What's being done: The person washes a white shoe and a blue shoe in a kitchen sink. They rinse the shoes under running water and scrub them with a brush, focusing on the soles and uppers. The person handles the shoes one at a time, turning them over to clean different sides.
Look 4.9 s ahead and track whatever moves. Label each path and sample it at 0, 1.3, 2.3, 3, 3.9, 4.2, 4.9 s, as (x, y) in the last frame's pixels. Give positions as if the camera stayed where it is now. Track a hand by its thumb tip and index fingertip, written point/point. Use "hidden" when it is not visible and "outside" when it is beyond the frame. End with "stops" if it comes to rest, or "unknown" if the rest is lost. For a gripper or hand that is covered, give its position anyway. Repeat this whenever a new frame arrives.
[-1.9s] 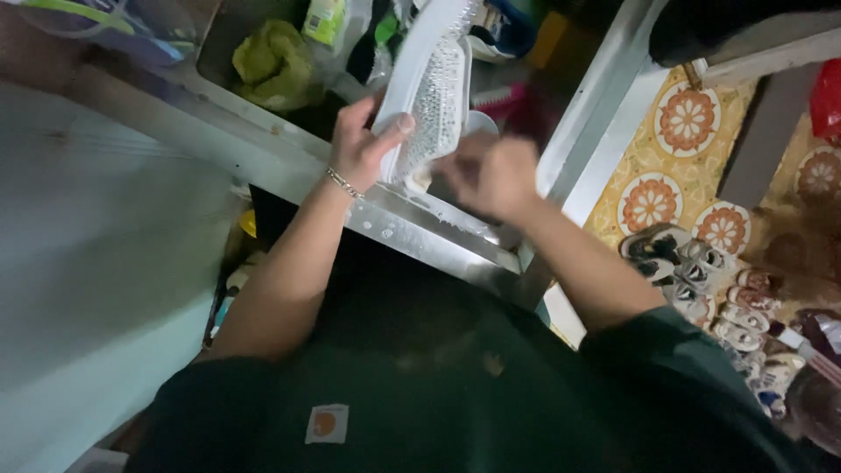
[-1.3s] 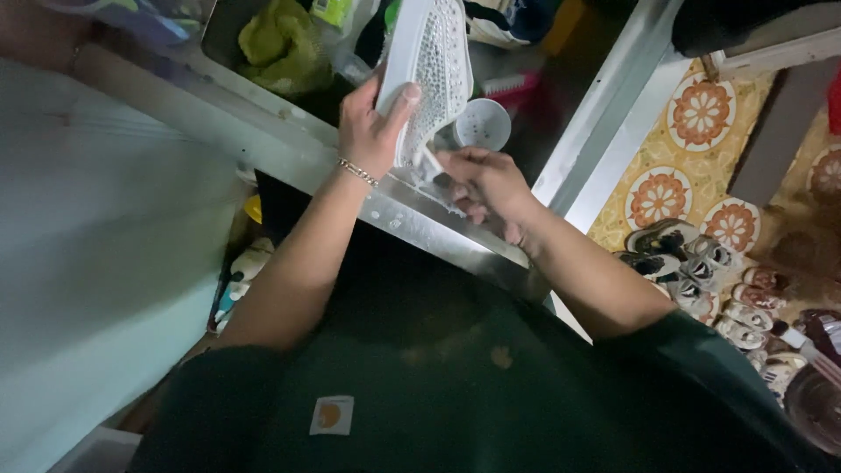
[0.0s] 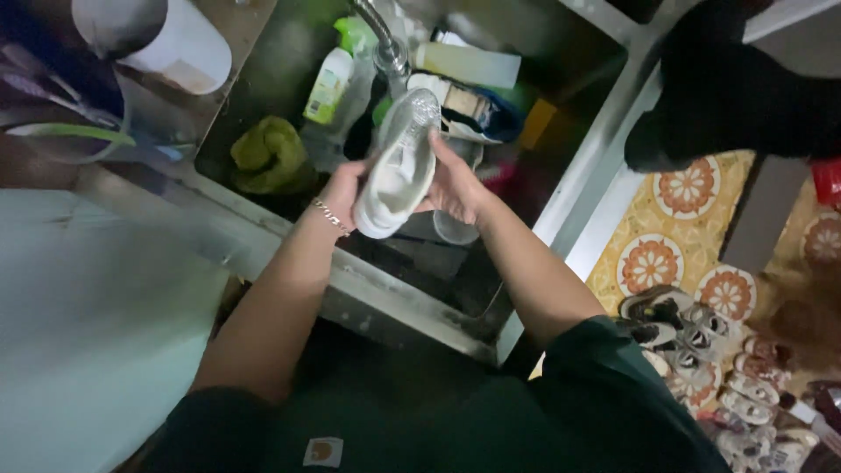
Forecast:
white rhinestone sneaker: (398, 164) (439, 68) (389, 48) (382, 46) (425, 58) (452, 41) (457, 80)
left hand: (395, 155)/(403, 162) (391, 61)/(391, 60) (372, 30)/(367, 30) (362, 32)/(356, 31) (391, 48)/(385, 53) (396, 41)/(393, 35) (396, 88)/(406, 82)
right hand: (427, 125)/(407, 149) (445, 103)/(462, 56) (408, 66)/(420, 42) (408, 85)/(408, 69) (411, 69)/(435, 46) (453, 58)/(494, 10) (451, 85)/(455, 96)

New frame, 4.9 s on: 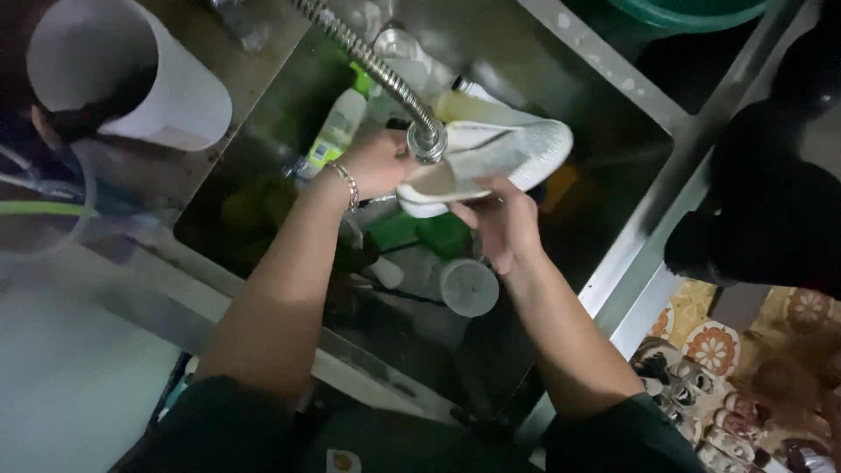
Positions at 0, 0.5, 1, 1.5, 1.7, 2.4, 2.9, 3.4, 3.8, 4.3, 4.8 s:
white rhinestone sneaker: (486, 160) (468, 155) (514, 148) (514, 145) (526, 138) (510, 138) (493, 143) (504, 147) (502, 149) (519, 139) (582, 137)
left hand: (418, 162)/(428, 153) (416, 134)/(428, 135) (445, 158)/(434, 152) (417, 157)/(413, 163) (423, 163)/(418, 171) (419, 168)/(407, 178) (417, 161)/(411, 160) (446, 145)/(435, 141) (439, 157)/(439, 157) (431, 158)/(436, 145) (446, 146)/(440, 148)
right hand: (482, 170)/(480, 172) (468, 187)/(473, 151) (488, 168)/(497, 162) (491, 165)/(499, 173) (502, 160)/(510, 150) (490, 144)/(521, 148) (486, 161)/(513, 151) (517, 164)/(526, 147) (522, 162)/(530, 142) (517, 169)/(556, 127) (584, 178)/(566, 153)

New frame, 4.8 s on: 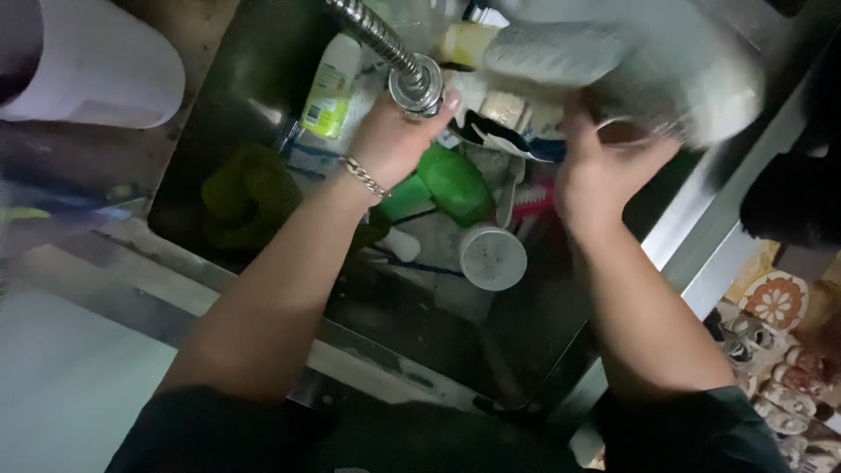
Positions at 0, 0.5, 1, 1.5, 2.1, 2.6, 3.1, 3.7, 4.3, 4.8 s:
white rhinestone sneaker: (631, 66) (513, 95) (521, 95) (474, 124) (495, 104) (488, 104) (467, 90) (445, 87) (500, 93) (491, 154)
left hand: (451, 95)/(445, 99) (444, 157)/(427, 89) (438, 149)/(426, 103) (416, 98)/(425, 86) (414, 112)/(428, 103) (399, 109)/(406, 110) (404, 84)/(415, 76) (406, 87)/(402, 66) (405, 102)/(410, 98) (411, 101)/(417, 75)
right hand: (632, 123)/(608, 90) (521, 124)/(515, 102) (525, 117)/(523, 104) (482, 137)/(488, 118) (504, 152)/(516, 109) (501, 146)/(506, 101) (471, 130)/(483, 94) (452, 134)/(464, 97) (493, 154)/(504, 108) (537, 183)/(529, 146)

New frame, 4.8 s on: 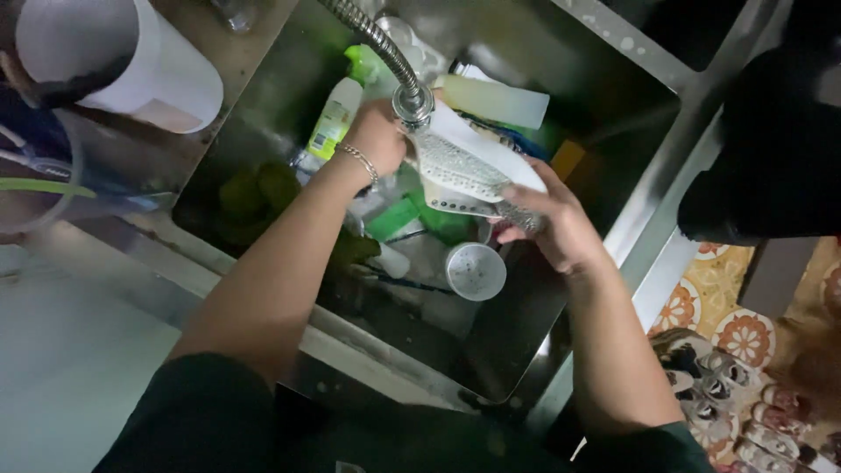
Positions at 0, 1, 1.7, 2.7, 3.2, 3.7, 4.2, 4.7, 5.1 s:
white rhinestone sneaker: (473, 168) (642, 171) (664, 347) (542, 218) hidden hidden hidden hidden hidden
blue-soled sneaker: (506, 135) (506, 135) (506, 135) (506, 135) (506, 135) (506, 135) (506, 135) (474, 135) (444, 168)
left hand: (406, 126)/(412, 105) (288, 2)/outside (386, 322)/(366, 326) unknown
right hand: (510, 186)/(504, 163) (678, 236)/(605, 206) (701, 420)/(636, 368) (536, 243)/(551, 242) (539, 340)/(533, 339) (560, 400)/(548, 403) (567, 306)/(571, 302) (492, 156)/(503, 131) (471, 148)/(470, 166)

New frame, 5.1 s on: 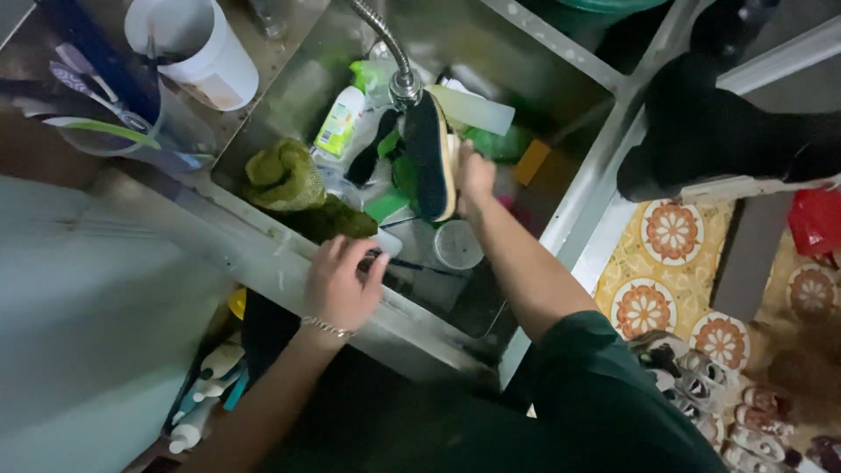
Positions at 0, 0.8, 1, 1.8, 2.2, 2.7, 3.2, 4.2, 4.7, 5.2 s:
blue-soled sneaker: (431, 155) (325, 161) (315, 161) (315, 159) (322, 167) (337, 172) (343, 169) stops
green spray bottle: (405, 171) (405, 171) (405, 171) (405, 177) (440, 146) (428, 196) (397, 218) (418, 162) (418, 148) (437, 126)
left hand: (387, 259)/(377, 247) (340, 218)/(313, 190) (329, 243)/(299, 219) (328, 242)/(307, 231) (337, 235)/(269, 208) (351, 234)/(302, 196) (356, 232)/(309, 189) (357, 241)/(313, 190) (360, 248)/(312, 188) (356, 239)/(305, 191)
right hand: (453, 138)/(453, 159) (423, 167)/(424, 170) (468, 168)/(472, 172) (405, 216)/(420, 164) (426, 117)/(447, 112) (401, 219)/(404, 176) (379, 237)/(388, 209) (395, 176)/(409, 154) (395, 163)/(409, 146) (412, 133)/(427, 121)

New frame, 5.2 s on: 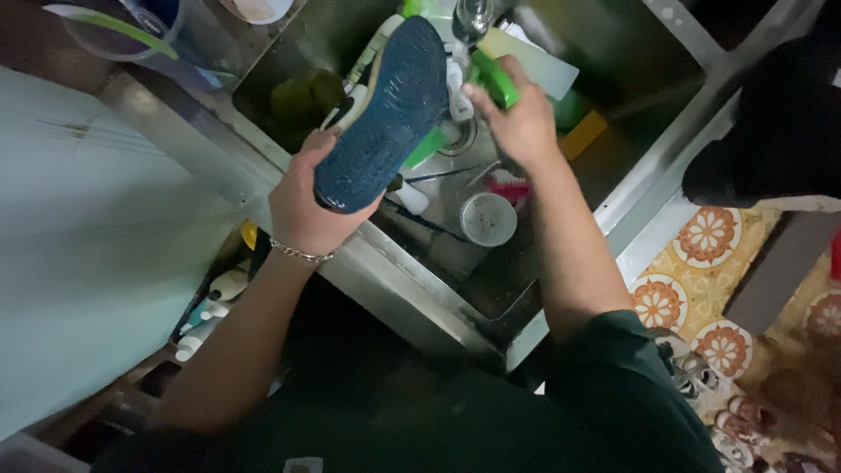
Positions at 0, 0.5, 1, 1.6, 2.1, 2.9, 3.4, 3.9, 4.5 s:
blue-soled sneaker: (382, 116) (352, 105) (349, 133) (404, 240) (404, 247) (383, 292) (367, 302) (357, 302) (372, 301)
green spray bottle: (497, 83) (526, 142) stops
pink scrub brush: (509, 188) (509, 188) (501, 183) (477, 293) hidden (443, 419) (445, 381) (430, 361) (458, 465)
left hand: (386, 200)/(338, 137) (359, 177)/(285, 120) (349, 190)/(280, 124) (402, 280)/(370, 216) (381, 310)/(357, 250) (379, 346)/(336, 301) (359, 345)/(307, 310) (357, 345)/(304, 316) (384, 350)/(331, 331)
right hand: (467, 88)/(486, 74) (531, 131)/(572, 114) (508, 177)/(529, 173) (489, 238)/(493, 215) (502, 220)/(509, 206) (405, 272)/(424, 253) (411, 249)/(425, 234) (397, 269)/(409, 252) (440, 272)/(452, 268)

